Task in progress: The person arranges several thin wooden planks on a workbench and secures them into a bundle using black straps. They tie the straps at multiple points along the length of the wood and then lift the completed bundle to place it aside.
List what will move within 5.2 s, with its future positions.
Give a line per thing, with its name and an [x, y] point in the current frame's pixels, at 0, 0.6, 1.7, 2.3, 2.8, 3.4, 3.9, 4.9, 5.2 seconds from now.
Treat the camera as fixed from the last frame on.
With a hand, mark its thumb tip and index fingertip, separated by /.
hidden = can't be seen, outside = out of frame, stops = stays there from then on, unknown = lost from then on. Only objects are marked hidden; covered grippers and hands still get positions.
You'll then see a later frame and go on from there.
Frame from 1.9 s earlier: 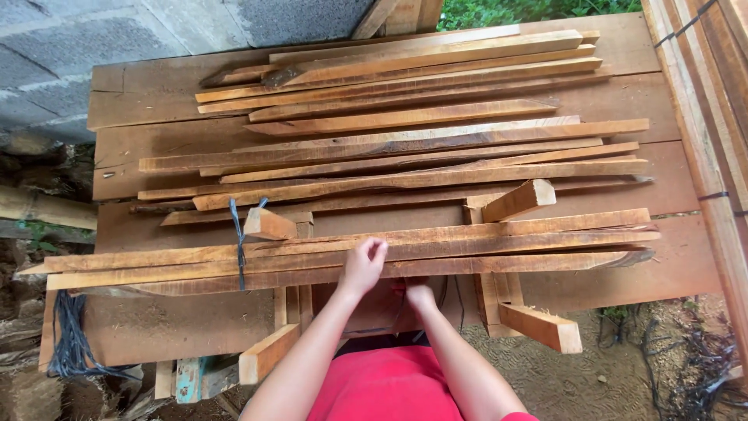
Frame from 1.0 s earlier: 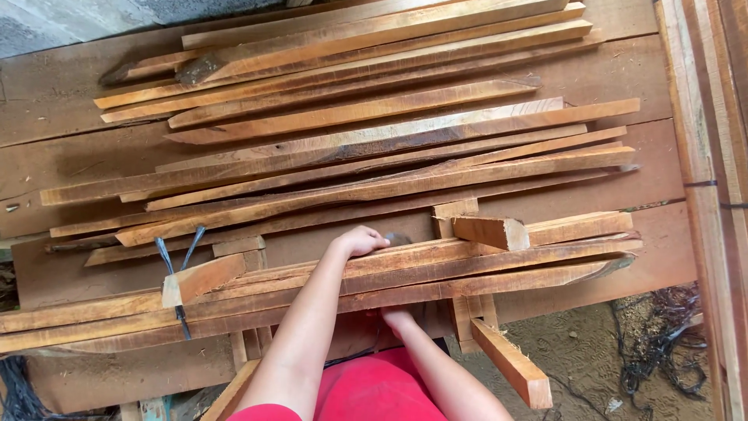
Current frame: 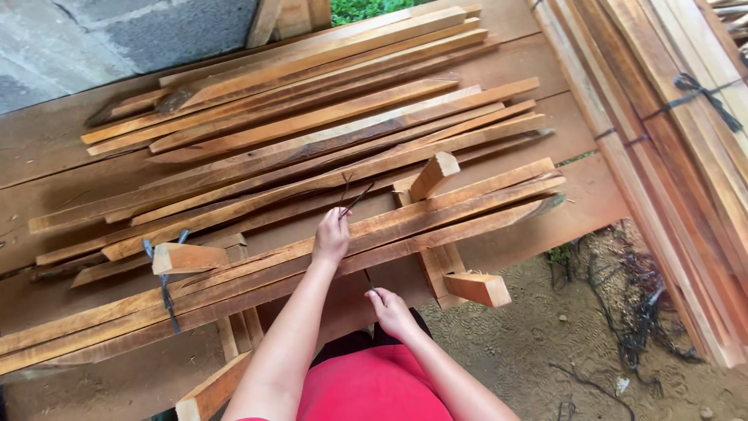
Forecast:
black tie strap: [354, 208] [350, 217] [346, 207] [364, 200] [376, 194] [377, 206] [377, 206] [380, 216] [377, 215]
left hand: [343, 216]/[350, 215] [344, 220]/[344, 221] [341, 219]/[348, 223] [360, 188]/[362, 186] [380, 182]/[385, 187] [375, 207]/[378, 214] [376, 213]/[374, 218] [369, 219]/[369, 218] [368, 220]/[372, 218]
right hand: [372, 295]/[366, 296] [391, 302]/[383, 301] [380, 294]/[380, 292] [395, 291]/[393, 295] [402, 292]/[402, 299] [402, 287]/[396, 296] [397, 252]/[382, 261] [371, 166]/[364, 177] [364, 174]/[357, 184]

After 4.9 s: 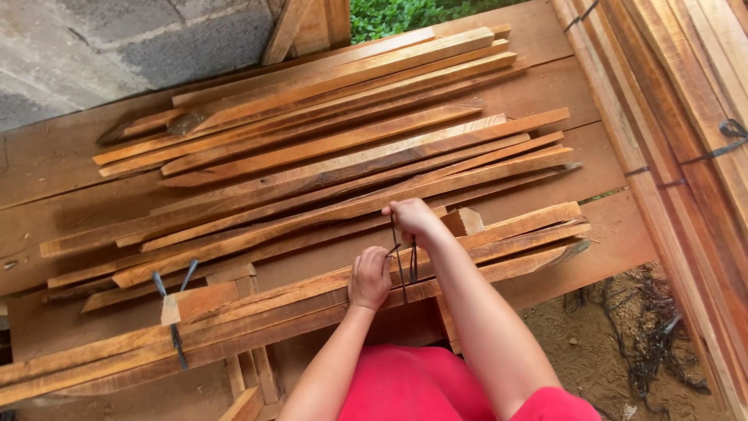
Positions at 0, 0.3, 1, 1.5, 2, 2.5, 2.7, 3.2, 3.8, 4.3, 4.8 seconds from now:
black tie strap: [401, 255] [396, 249] [392, 249] [384, 245] [380, 245] [393, 234] [389, 237] [382, 233] [387, 234] [383, 225] [385, 225]
left hand: [388, 257]/[388, 256] [388, 259]/[392, 256] [394, 255]/[394, 255] [385, 247]/[386, 259] [381, 244]/[387, 254] [384, 242]/[392, 249] [391, 249]/[395, 258] [387, 236]/[392, 245] [381, 238]/[383, 236] [396, 230]/[397, 226] [393, 227]/[393, 239]
right hand: [393, 203]/[385, 214] [383, 202]/[376, 212] [410, 204]/[398, 211] [395, 257]/[396, 252] [393, 254]/[392, 251] [389, 223]/[389, 222] [385, 218]/[383, 215] [387, 260]/[389, 255] [394, 243]/[394, 242] [386, 245]/[386, 249] [391, 239]/[388, 244]

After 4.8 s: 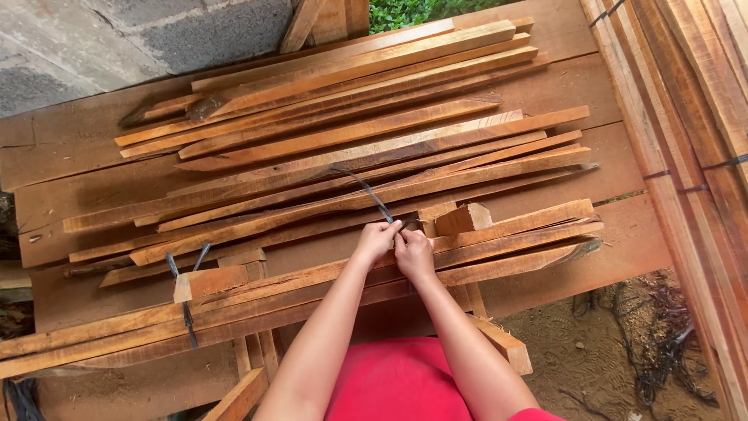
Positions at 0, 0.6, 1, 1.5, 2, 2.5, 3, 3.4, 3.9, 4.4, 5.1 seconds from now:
black tie strap: [393, 222] [391, 228] [392, 229] [394, 230] [392, 231] [389, 234] [389, 241] [388, 239] [387, 232] [389, 229] [388, 247]
left hand: [400, 225]/[400, 237] [395, 225]/[397, 236] [394, 225]/[396, 237] [395, 231]/[397, 226] [392, 235]/[393, 233] [392, 239]/[393, 237] [394, 233]/[390, 232] [392, 233]/[389, 233] [385, 226]/[387, 231] [385, 218]/[391, 228] [383, 226]/[388, 234]
right hand: [398, 237]/[395, 241] [396, 237]/[392, 238] [396, 232]/[392, 240] [399, 228]/[395, 239] [394, 239]/[399, 238] [398, 240]/[394, 237] [395, 246]/[394, 246] [394, 246]/[392, 243] [394, 232]/[390, 231] [396, 236]/[391, 244] [392, 269]/[392, 271]

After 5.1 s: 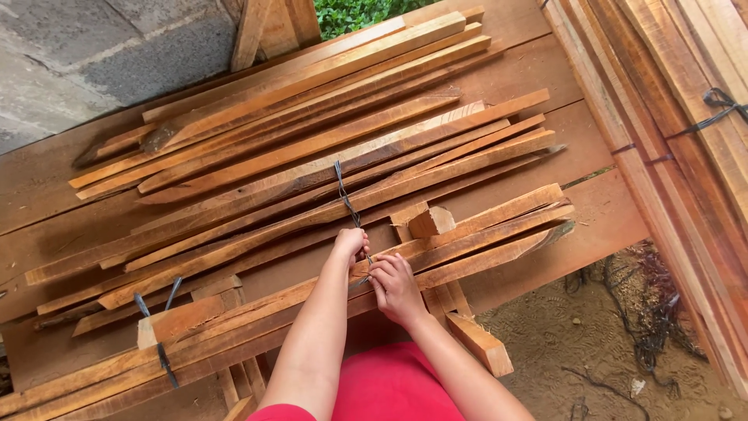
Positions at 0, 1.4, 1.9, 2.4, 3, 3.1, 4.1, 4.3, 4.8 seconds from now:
left hand: [363, 229]/[368, 236] [366, 242]/[368, 256] [369, 233]/[375, 243] stops
right hand: [368, 276]/[369, 277] [369, 276]/[370, 274] [368, 275]/[370, 273] [367, 273]/[369, 273] [373, 270]/[372, 280] [371, 276]/[371, 282] [370, 278]/[369, 282] [373, 260]/[374, 271] [372, 274]/[371, 278]

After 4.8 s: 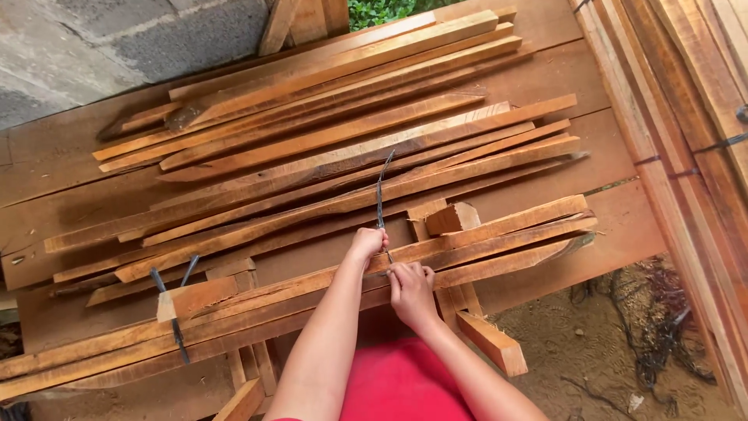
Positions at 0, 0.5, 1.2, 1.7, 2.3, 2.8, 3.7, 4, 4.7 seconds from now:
black tie strap: [386, 249] [388, 240] [382, 231] [380, 230] [388, 234] [394, 242] stops
left hand: [384, 231]/[390, 240] [382, 229]/[390, 239] [379, 217]/[385, 223] [375, 216]/[382, 221] [382, 246]/[390, 239] [388, 241]/[390, 235] [390, 246]/[392, 244] stops
right hand: [390, 272]/[388, 276] [397, 236]/[387, 247] [386, 227]/[383, 240] [389, 241]/[382, 238] [387, 236]/[385, 241] [390, 237]/[390, 246] [396, 248]/[391, 244] [399, 249]/[397, 249] [394, 251]/[396, 248]

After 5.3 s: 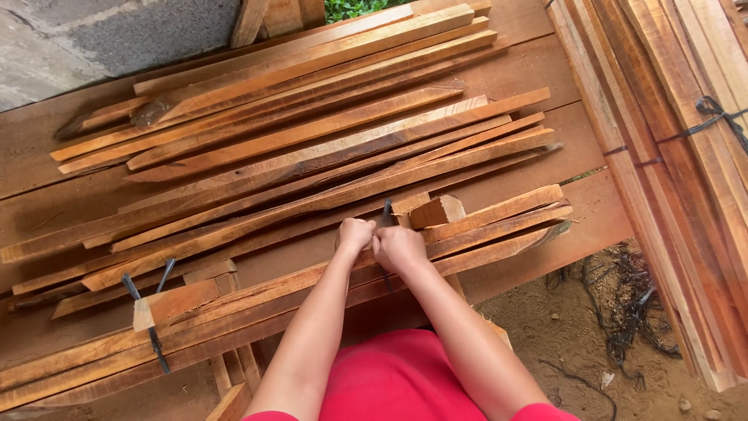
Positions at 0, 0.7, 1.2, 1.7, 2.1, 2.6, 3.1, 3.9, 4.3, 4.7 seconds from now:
black tie strap: [381, 232] [377, 243] [376, 247] [375, 243] [378, 237] [377, 242] [377, 243] [383, 236] stops
left hand: [372, 228]/[375, 236] [363, 220]/[369, 226] [365, 220]/[370, 230] [369, 220]/[371, 225] [367, 217]/[371, 222] [367, 217]/[372, 221] [365, 217]/[370, 220] [331, 310]/[308, 252] [319, 318]/[310, 259] [324, 316]/[315, 259]
right hand: [375, 236]/[382, 245] [379, 257]/[385, 269] [381, 259]/[381, 258] [383, 245]/[376, 249] [384, 244]/[377, 257] [388, 248]/[379, 261] [386, 250]/[379, 263] [361, 312]/[354, 249] [357, 312]/[352, 249] [338, 291]/[353, 261]

